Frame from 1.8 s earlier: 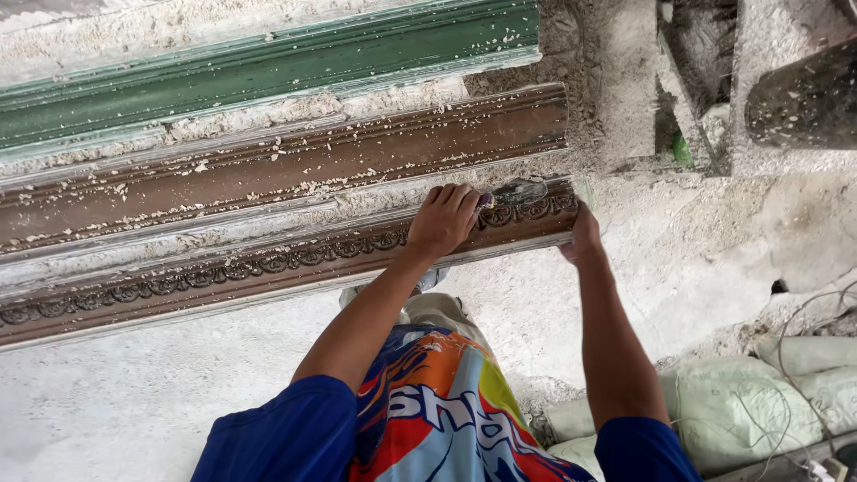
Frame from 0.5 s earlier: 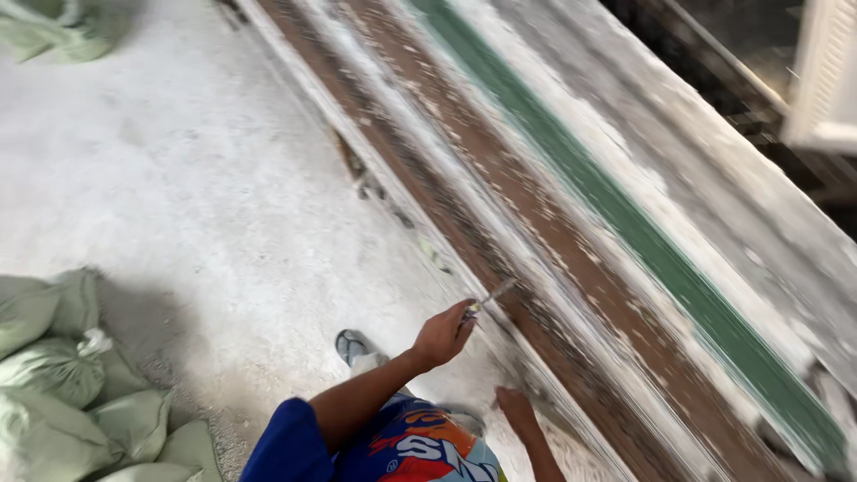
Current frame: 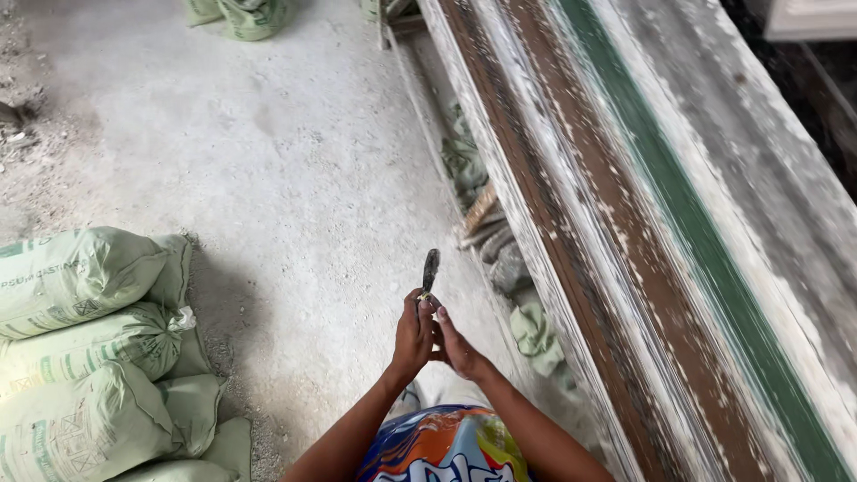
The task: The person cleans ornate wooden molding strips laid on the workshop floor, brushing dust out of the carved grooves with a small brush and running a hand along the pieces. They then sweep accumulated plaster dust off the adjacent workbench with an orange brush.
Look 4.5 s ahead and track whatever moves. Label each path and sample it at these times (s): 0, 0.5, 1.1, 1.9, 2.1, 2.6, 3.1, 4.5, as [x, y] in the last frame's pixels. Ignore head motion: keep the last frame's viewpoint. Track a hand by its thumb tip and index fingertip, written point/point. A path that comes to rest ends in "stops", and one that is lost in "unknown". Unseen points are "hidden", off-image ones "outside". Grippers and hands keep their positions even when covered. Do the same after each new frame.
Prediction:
small metal scraper with dark handle: [428, 281] [415, 181] [426, 38] outside outside outside outside outside
left hand: [424, 305]/[424, 292] [402, 170]/[404, 178] [397, 22]/[394, 2] outside outside outside outside outside
right hand: [444, 309]/[424, 305] [423, 204]/[422, 194] [419, 50]/[429, 39] outside outside outside outside outside

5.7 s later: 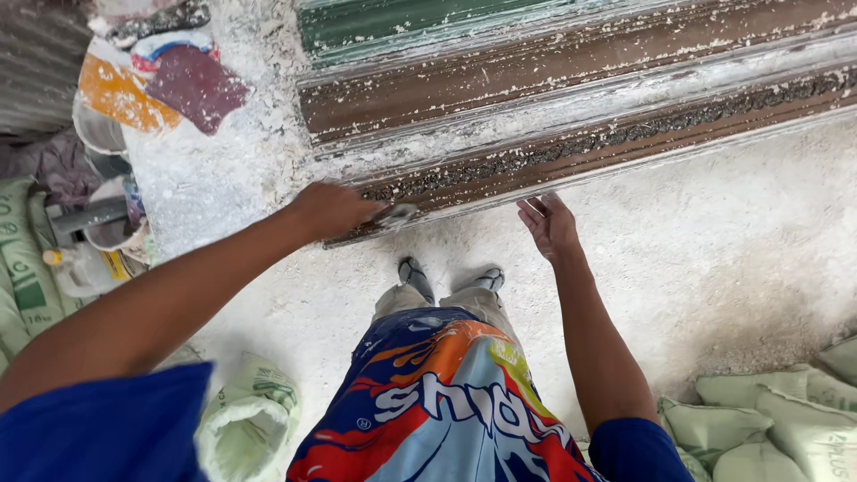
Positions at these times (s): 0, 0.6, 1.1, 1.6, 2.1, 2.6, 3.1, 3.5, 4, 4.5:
small metal scraper with dark handle: [388, 214] [425, 209] [517, 190] [473, 220] [442, 212] [371, 266] [408, 295] [385, 285] [390, 241] [391, 255]
left hand: [366, 218]/[380, 212] [398, 217]/[416, 206] [516, 191]/[505, 195] [463, 233]/[465, 214] [429, 219]/[431, 216] [387, 289]/[370, 282] [427, 310]/[413, 306] [400, 287]/[394, 288] [403, 237]/[396, 235] [403, 248]/[394, 260]
right hand: [547, 188]/[534, 181] [551, 188]/[538, 186] [550, 191]/[541, 181] [554, 199]/[540, 187] [532, 222]/[520, 209] [434, 242]/[419, 248] [447, 239]/[442, 240] [446, 246]/[434, 242] [468, 239]/[460, 235] [468, 245]/[453, 244]

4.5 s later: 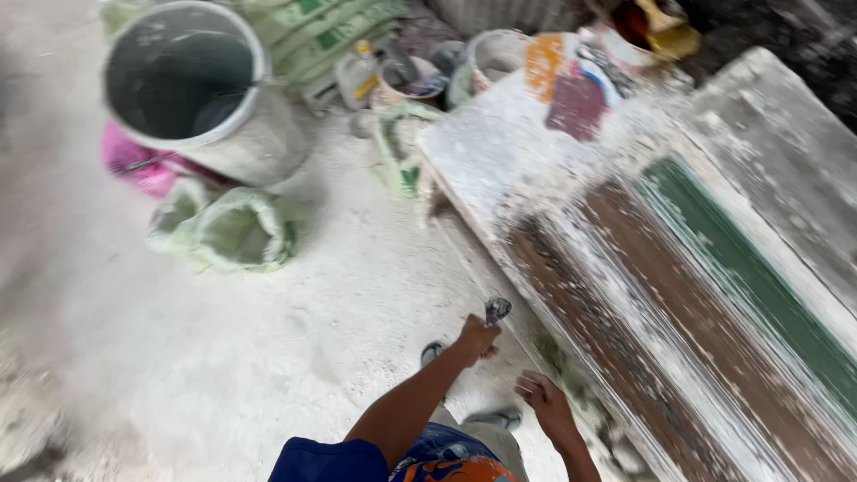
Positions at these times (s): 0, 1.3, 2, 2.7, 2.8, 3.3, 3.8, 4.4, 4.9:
small metal scraper with dark handle: [494, 315] [666, 474] [668, 471] outside outside outside outside outside outside
left hand: [507, 323]/[489, 319] [651, 468]/[658, 470] [652, 462]/[664, 462] outside outside outside outside outside outside
right hand: [530, 384]/[521, 369] outside outside outside outside outside outside outside outside

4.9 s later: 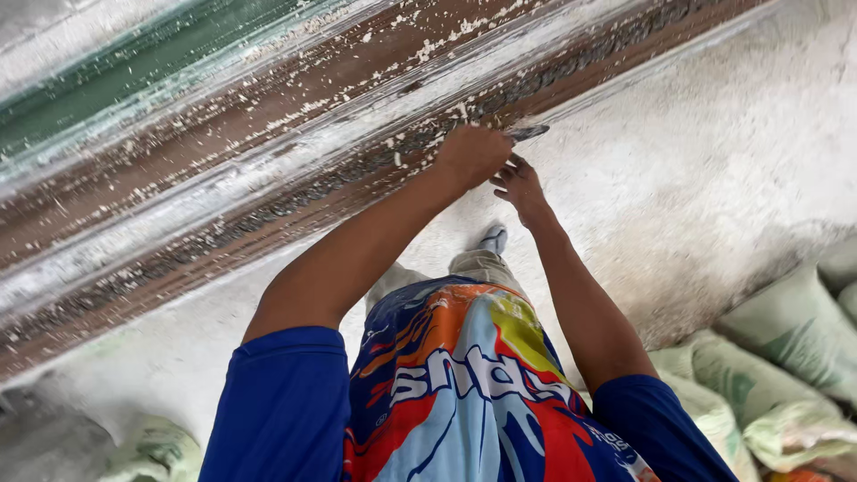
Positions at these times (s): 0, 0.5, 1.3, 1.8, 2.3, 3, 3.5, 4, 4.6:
small metal scraper with dark handle: [520, 134] [372, 187] [467, 172] [365, 212] [540, 129] [621, 76] [522, 140] [470, 142] [647, 73]
left hand: [490, 153]/[488, 154] [356, 202]/[355, 189] [449, 192]/[460, 180] [328, 230]/[356, 212] [519, 135]/[514, 140] [605, 92]/[588, 94] [506, 161]/[507, 148] [463, 152]/[453, 150] [619, 92]/[620, 90]
right hand: [495, 160]/[499, 144] [531, 127]/[554, 110] [560, 117]/[564, 111] [567, 121]/[563, 112] [585, 141]/[578, 132] [664, 74]/[655, 68] [661, 71]/[662, 67] [691, 66]/[670, 66] [695, 61]/[674, 62]

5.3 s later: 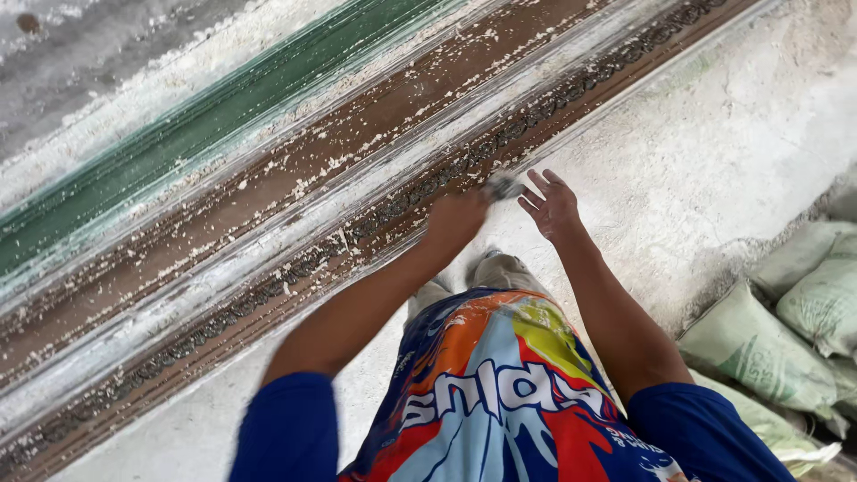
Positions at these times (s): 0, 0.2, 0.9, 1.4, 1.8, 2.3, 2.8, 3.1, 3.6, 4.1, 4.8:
small metal scraper with dark handle: [497, 190] [515, 180] [583, 130] [471, 185] [548, 137] [591, 105] [477, 196] [606, 120] [539, 155] [609, 99] [622, 82]
left hand: [480, 202]/[484, 192] [501, 187]/[500, 187] [564, 146]/[566, 141] [470, 201]/[470, 175] [534, 154]/[537, 144] [575, 110]/[574, 112] [451, 218]/[470, 193] [598, 127]/[599, 118] [520, 178]/[525, 159] [596, 116]/[591, 118] [612, 92]/[606, 93]
right hand: [541, 174]/[543, 162] [557, 186]/[555, 173] [597, 144]/[588, 136] [618, 111]/[635, 92] [623, 104]/[641, 93] [605, 120]/[585, 124] [621, 114]/[583, 125] [636, 117]/[585, 124] [680, 141]/[640, 144] [704, 59]/[666, 68] [716, 41]/[702, 43]

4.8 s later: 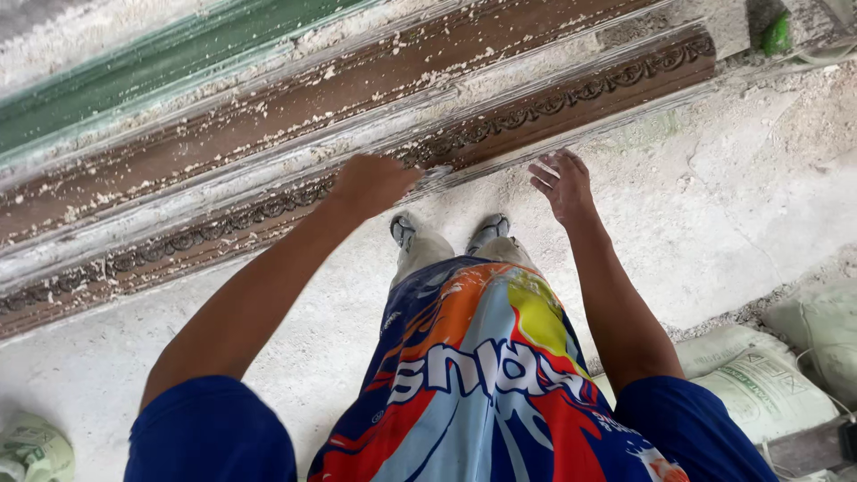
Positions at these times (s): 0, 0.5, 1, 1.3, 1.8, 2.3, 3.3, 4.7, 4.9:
small metal scraper with dark handle: [430, 175] [363, 202] [443, 176] [426, 180] [441, 181] [512, 167] [507, 167] [659, 112] [653, 120]
left hand: [412, 186]/[415, 181] [348, 219]/[358, 202] [421, 197]/[433, 182] [408, 196]/[416, 181] [414, 190]/[431, 171] [473, 183]/[491, 166] [486, 180]/[492, 171] [633, 116]/[626, 120] [620, 123]/[628, 111]
right hand: [558, 149]/[557, 143] [541, 158]/[558, 144] [538, 159]/[552, 148] [550, 159]/[555, 147] [591, 161]/[589, 155] [603, 148]/[595, 141] [615, 117]/[604, 117] [653, 145]/[655, 138] [659, 155]/[644, 158]

